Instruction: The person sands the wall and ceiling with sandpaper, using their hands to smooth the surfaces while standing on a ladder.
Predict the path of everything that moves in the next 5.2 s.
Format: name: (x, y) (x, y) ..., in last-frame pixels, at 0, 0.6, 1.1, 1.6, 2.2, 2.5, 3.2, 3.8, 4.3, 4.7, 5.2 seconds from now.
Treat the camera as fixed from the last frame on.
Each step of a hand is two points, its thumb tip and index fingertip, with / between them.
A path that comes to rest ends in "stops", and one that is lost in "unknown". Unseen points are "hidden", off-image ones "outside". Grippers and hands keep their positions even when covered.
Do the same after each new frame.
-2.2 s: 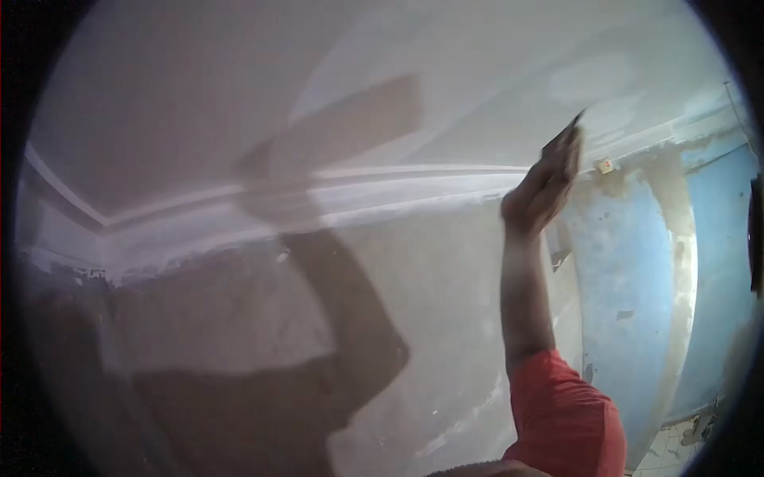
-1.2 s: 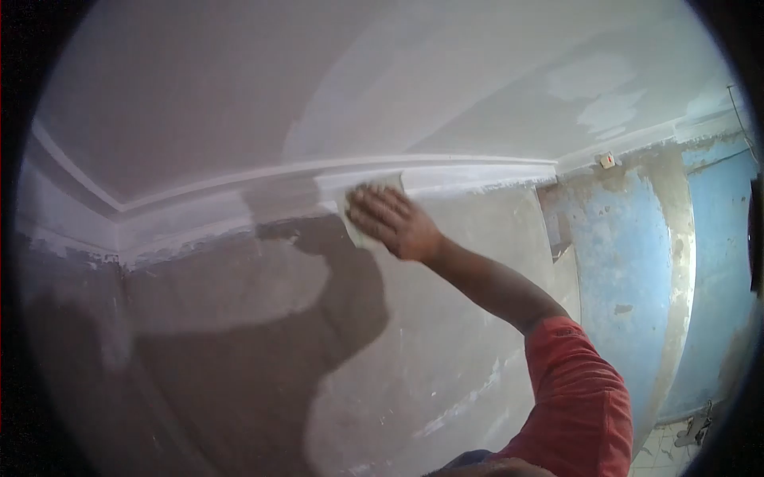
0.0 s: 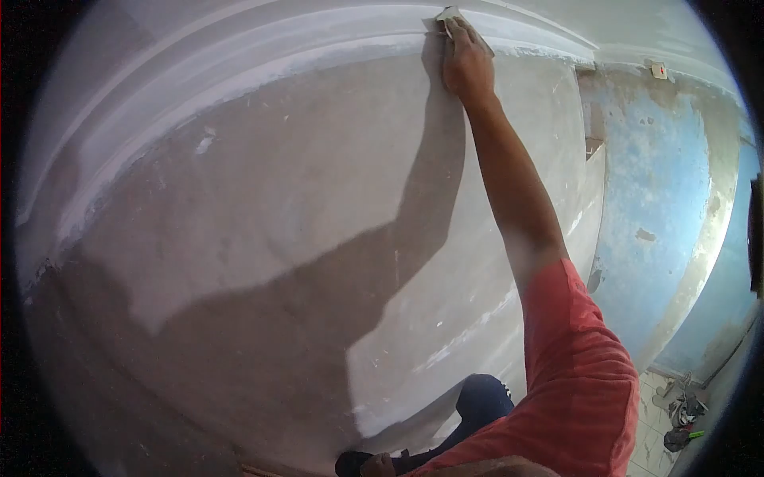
large sandpaper sheet with pale backing: (460, 29) (401, 33) (337, 53) (195, 111) (111, 199) (195, 87) (89, 193) (73, 213) (75, 216) (81, 209) (70, 218)
left hand: (382, 437)/(380, 440) (383, 443)/(380, 446) (385, 456)/(383, 459) (383, 457)/(383, 461) (386, 457)/(386, 458) (379, 456)/(381, 457) (376, 455)/(378, 455) (371, 458)/(373, 456) (374, 459)/(372, 458) (370, 457)/(370, 453) (390, 457)/(383, 453)
right hand: (450, 41)/(448, 20) (383, 39)/(385, 21) (292, 49)/(304, 26) (188, 165)/(181, 109) (107, 228)/(100, 199) (197, 103)/(183, 79) (86, 238)/(79, 212) (73, 241)/(62, 214) (78, 246)/(66, 213) (84, 236)/(74, 204) (75, 251)/(67, 215)

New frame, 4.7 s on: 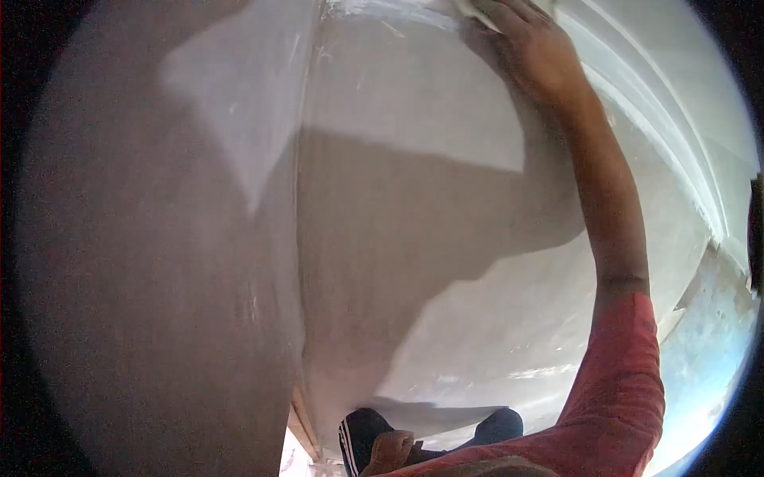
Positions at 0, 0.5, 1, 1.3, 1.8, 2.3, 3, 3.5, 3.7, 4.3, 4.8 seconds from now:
large sandpaper sheet with pale backing: (501, 12) outside outside outside (605, 81) (679, 154) (654, 158) (683, 208) (649, 180) (692, 216) (609, 283)
left hand: (404, 435)/(404, 430) (419, 444)/(412, 436) (416, 442)/(409, 434) (413, 444)/(407, 436) (415, 439)/(411, 435) (415, 439)/(414, 433) (422, 436)/(414, 435) (443, 424)/(440, 420) (520, 334)/(513, 309) (614, 193)/(639, 175) (616, 191)/(642, 178)
right hand: (470, 28)/outside (441, 19)/outside (392, 12)/outside (432, 0)/outside (602, 92)/(610, 61) (679, 168)/(684, 152) (647, 180)/(654, 158) (679, 213)/(679, 203) (656, 206)/(668, 186) (683, 221)/(688, 214) (628, 282)/(641, 267)

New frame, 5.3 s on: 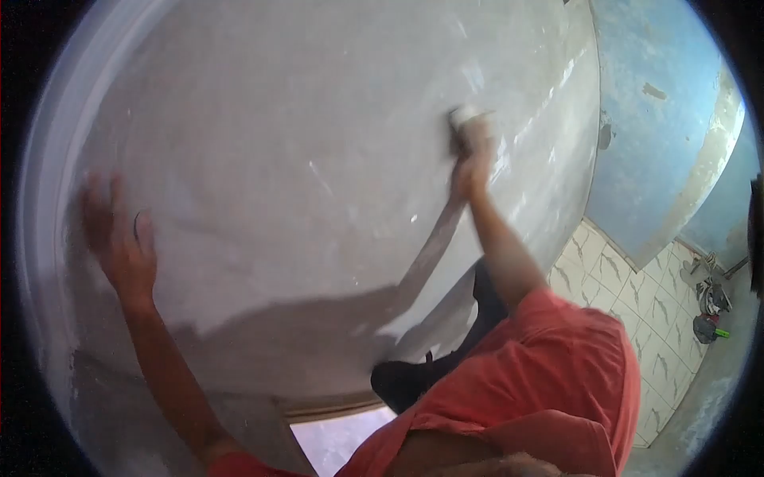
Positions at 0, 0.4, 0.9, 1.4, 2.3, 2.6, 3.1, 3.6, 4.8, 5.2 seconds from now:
large sandpaper sheet with pale backing: (469, 126) (477, 170) (349, 390) (311, 394) (128, 368) (91, 342) (196, 383) (188, 377) (242, 367) (180, 364)
small folded sandpaper piece: (141, 225) hidden hidden hidden (345, 325) (349, 307) (357, 303) (362, 301) (378, 300) (381, 299)
left hand: (136, 210)/(117, 173) (175, 362)/(152, 359) (314, 429)/(321, 390) (310, 410)/(314, 390) (137, 358)/(120, 361) (97, 341)/(81, 342) (210, 377)/(193, 376) (204, 371)/(185, 370) (242, 358)/(220, 359) (192, 358)/(174, 356)
right hand: (469, 146)/(469, 128) (475, 184)/(482, 173) (366, 384)/(358, 380) (309, 387)/(309, 386) (345, 322)/(345, 323) (349, 306)/(350, 309) (362, 299)/(362, 302) (361, 297)/(363, 301) (377, 300)/(376, 299) (379, 302)/(383, 303)

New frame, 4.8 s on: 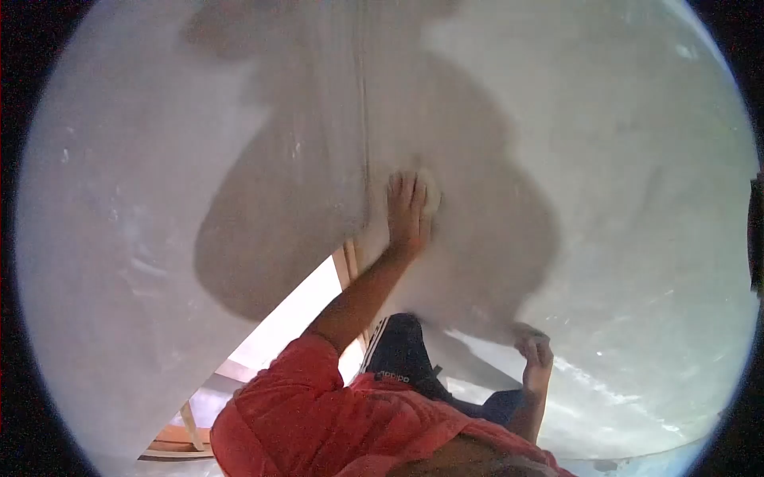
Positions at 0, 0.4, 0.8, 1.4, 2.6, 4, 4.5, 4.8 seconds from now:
large sandpaper sheet with pale backing: (417, 194) (398, 110) outside (551, 27) (621, 124) (664, 90) (695, 79) (680, 39)
small folded sandpaper piece: (529, 337) (529, 341) (531, 344) (533, 348) (546, 357) (470, 314) hidden hidden
left hand: (427, 192)/(419, 165) (415, 129)/(407, 100) outside (543, 52)/(559, 24) (600, 161)/(628, 142) (467, 308)/(476, 322) (437, 371)/(433, 369) (439, 371)/(434, 368)
right hand: (532, 339)/(526, 333) (530, 342)/(522, 340) (534, 345)/(526, 342) (535, 349)/(526, 349) (549, 361)/(539, 357) (648, 117)/(646, 66) (692, 118)/(684, 60) (673, 74)/(664, 22)

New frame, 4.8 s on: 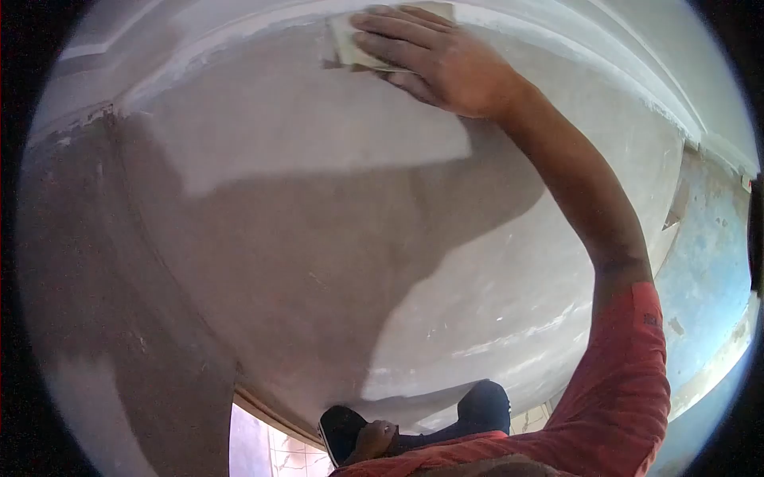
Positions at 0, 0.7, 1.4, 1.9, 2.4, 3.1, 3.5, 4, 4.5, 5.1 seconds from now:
large sandpaper sheet with pale backing: (384, 37) (580, 84) (673, 108) (658, 97) (662, 122) (659, 129) (665, 130) (659, 120) stops
small folded sandpaper piece: hidden hidden (409, 105) (435, 71) (440, 69) (451, 71) (460, 73) (456, 73) (462, 77) (471, 81)
left hand: (395, 428)/(391, 428) (393, 427)/(390, 427) (413, 104)/(412, 55) (432, 56)/outside (432, 56)/(453, 3) (449, 61)/(459, 10) (460, 62)/(466, 11) (463, 66)/(459, 12) (465, 69)/(469, 16) (475, 75)/(476, 15)
right hand: (390, 76)/(361, 35) (571, 105)/(573, 73) (666, 114)/(672, 109) (659, 95)/(653, 89) (655, 126)/(660, 121) (661, 132)/(655, 120) (671, 123)/(662, 111) (658, 126)/(658, 115) (654, 117)/(657, 107) (655, 117)/(656, 107)

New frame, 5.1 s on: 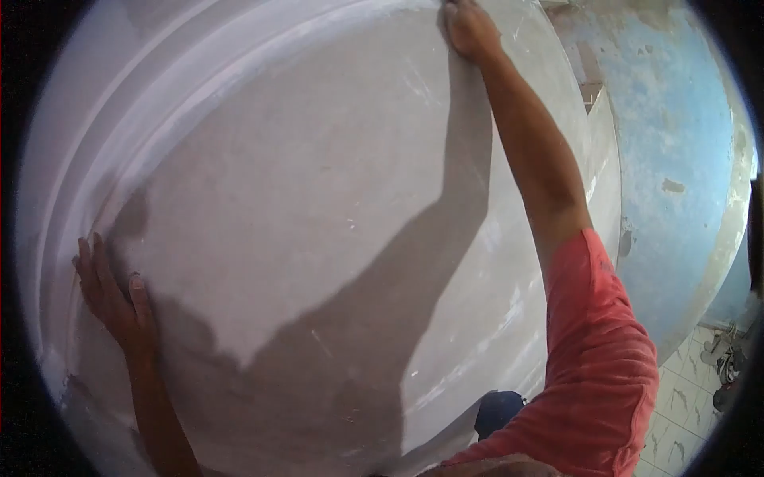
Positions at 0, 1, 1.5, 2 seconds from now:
large sandpaper sheet with pale backing: (451, 7) (235, 134) (436, 162) (475, 287)
left hand: (131, 276)/(95, 237) (153, 289)/(127, 240) (130, 380)/(106, 363) (120, 385)/(99, 375)
right hand: (449, 9)/outside (249, 156)/(228, 130) (398, 176)/(407, 151) (462, 290)/(469, 270)

